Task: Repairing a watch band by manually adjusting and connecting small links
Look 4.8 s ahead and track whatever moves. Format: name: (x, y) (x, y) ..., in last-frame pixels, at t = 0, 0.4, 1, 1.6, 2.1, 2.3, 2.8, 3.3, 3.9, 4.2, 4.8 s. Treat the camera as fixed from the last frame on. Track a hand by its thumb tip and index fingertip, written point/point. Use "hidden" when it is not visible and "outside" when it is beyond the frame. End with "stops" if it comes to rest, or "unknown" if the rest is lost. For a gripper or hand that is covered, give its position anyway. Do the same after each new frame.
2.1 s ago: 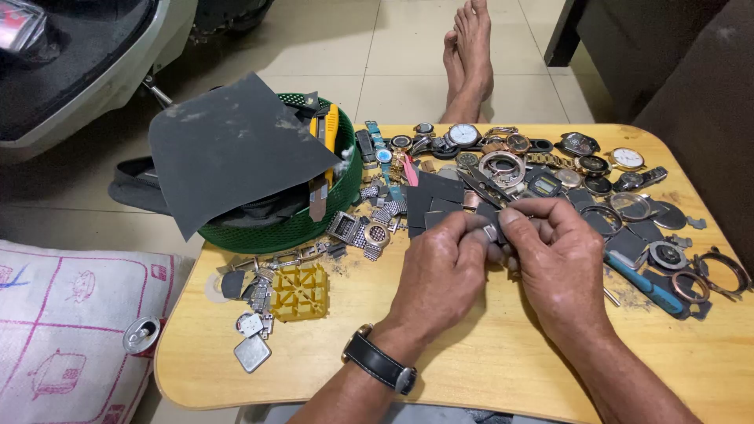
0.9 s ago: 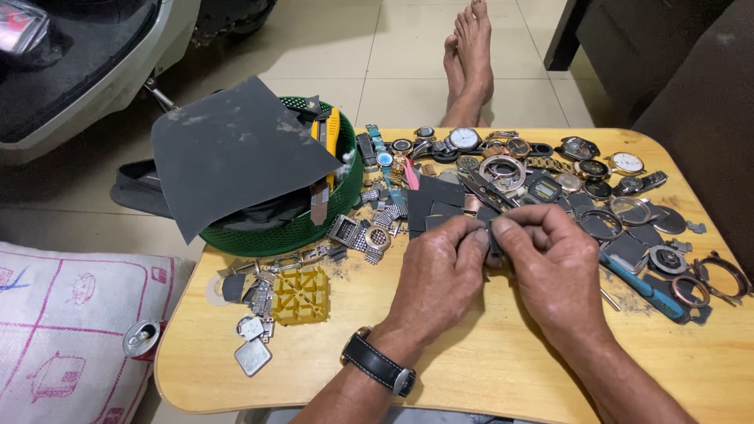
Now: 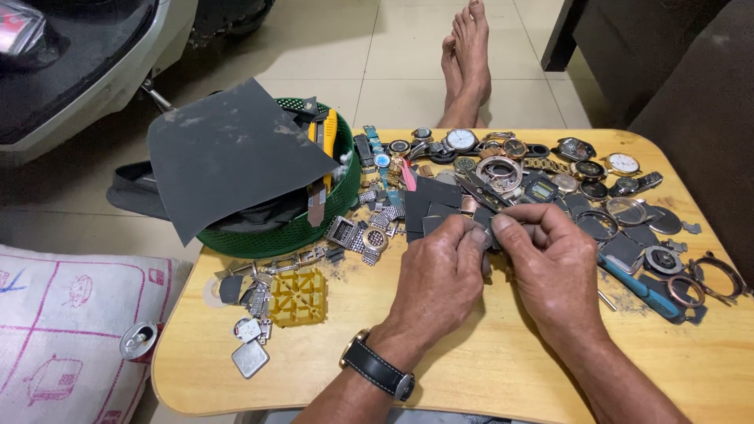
left hand: (476, 235)/(488, 241) (476, 233)/(487, 240) (471, 231)/(485, 237) (477, 237)/(489, 242) (471, 234)/(486, 241) (480, 240)/(485, 250) (479, 240)/(487, 245) (481, 249)/(487, 242) (482, 245)/(489, 249) (485, 249)/(488, 260) (477, 241)/(488, 244)
right hand: (501, 222)/(505, 213) (504, 223)/(504, 216) (489, 230)/(493, 222) (503, 220)/(506, 211) (495, 228)/(499, 219) (499, 235)/(497, 224) (503, 238)/(504, 226) (500, 235)/(503, 223) (502, 231)/(504, 219) (501, 232)/(504, 218) (495, 238)/(499, 229)

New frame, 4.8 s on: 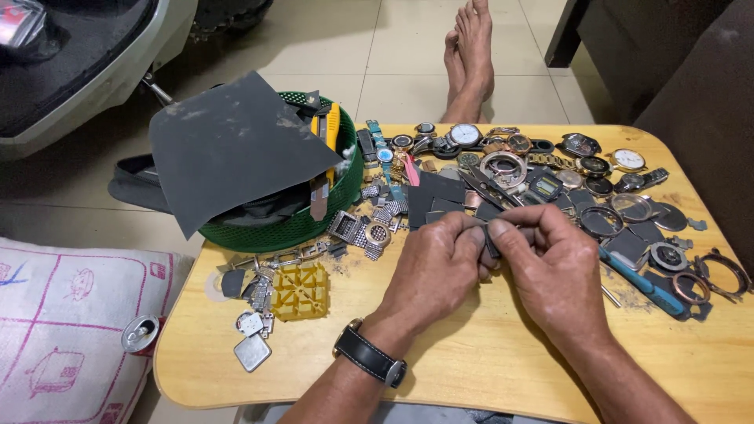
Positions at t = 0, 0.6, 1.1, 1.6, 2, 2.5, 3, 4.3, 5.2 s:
left hand: (479, 238)/(490, 240) (479, 239)/(486, 250) (474, 237)/(482, 249) (476, 233)/(484, 238) (474, 231)/(482, 237) (470, 224)/(480, 238) (483, 238)/(492, 237) (480, 226)/(487, 242) (470, 229)/(487, 239)
right hand: (497, 235)/(501, 226) (500, 231)/(506, 219) (503, 229)/(505, 218) (506, 229)/(507, 217) (499, 233)/(502, 218) (499, 239)/(501, 226) (503, 228)/(507, 216) (499, 228)/(502, 217) (510, 214)/(513, 204)

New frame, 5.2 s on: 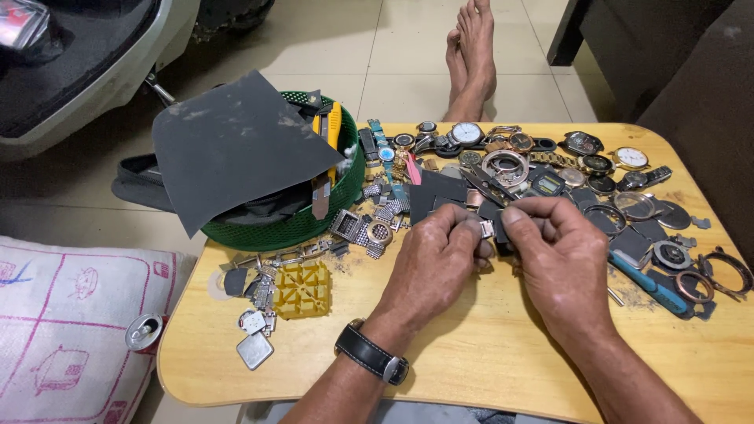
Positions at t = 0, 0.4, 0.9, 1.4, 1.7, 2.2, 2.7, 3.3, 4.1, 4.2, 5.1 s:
small folded dark sandpaper piece: (500, 230) (494, 234) (491, 239) (493, 243) (493, 241) (486, 245) (490, 240) (488, 240) (497, 239) (499, 238) (491, 242)
right hand: (511, 214)/(514, 204) (503, 231)/(507, 220) (498, 236)/(500, 224) (498, 234)/(501, 222) (501, 234)/(503, 222) (493, 239)/(495, 232) (497, 235)/(499, 226) (501, 233)/(501, 221) (503, 232)/(504, 220) (507, 230)/(507, 219) (497, 235)/(504, 229)

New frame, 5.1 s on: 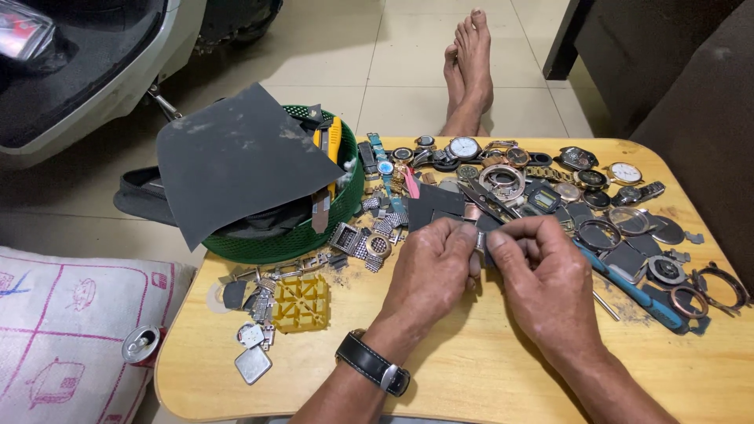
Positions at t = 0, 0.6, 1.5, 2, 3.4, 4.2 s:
left hand: (473, 232)/(480, 252) (471, 227)/(479, 247) (487, 245)/(489, 254) (476, 240)/(484, 245) (480, 238)/(486, 253) (489, 242)/(492, 252)
right hand: (494, 245)/(501, 239) (509, 236)/(513, 231) stops

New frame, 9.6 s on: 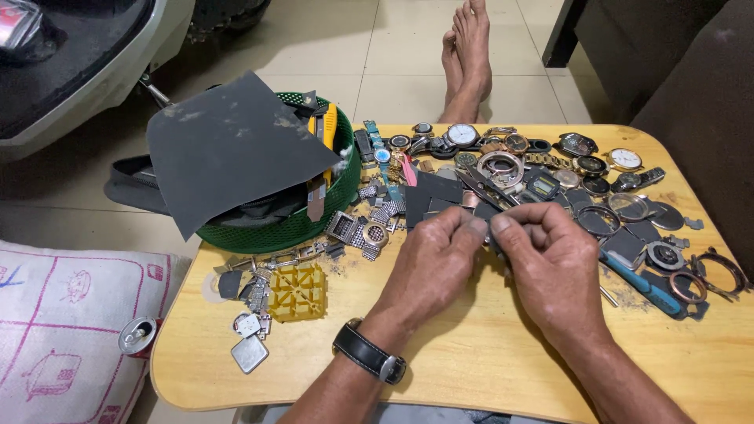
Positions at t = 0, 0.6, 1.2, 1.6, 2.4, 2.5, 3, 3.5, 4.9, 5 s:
small folded dark sandpaper piece: (494, 238) (502, 237) (492, 241) (498, 235) (495, 238) (495, 238) (496, 236) (508, 231) (485, 237) (490, 234)
left hand: (478, 225)/(481, 250) (479, 228)/(485, 250) (475, 223)/(486, 240) (484, 231)/(492, 252) (478, 226)/(487, 244) (474, 223)/(484, 239) (479, 226)/(493, 240) (485, 235)/(494, 250) (473, 240)/(487, 215) (474, 240)/(486, 216)
right hand: (499, 231)/(503, 222) (508, 230)/(510, 222) (500, 234)/(502, 226) (504, 226)/(507, 221) (502, 230)/(504, 222) (502, 231)/(504, 223) (504, 228)/(505, 220) (518, 222)/(526, 208) (492, 235)/(499, 224) (499, 231)/(507, 217)

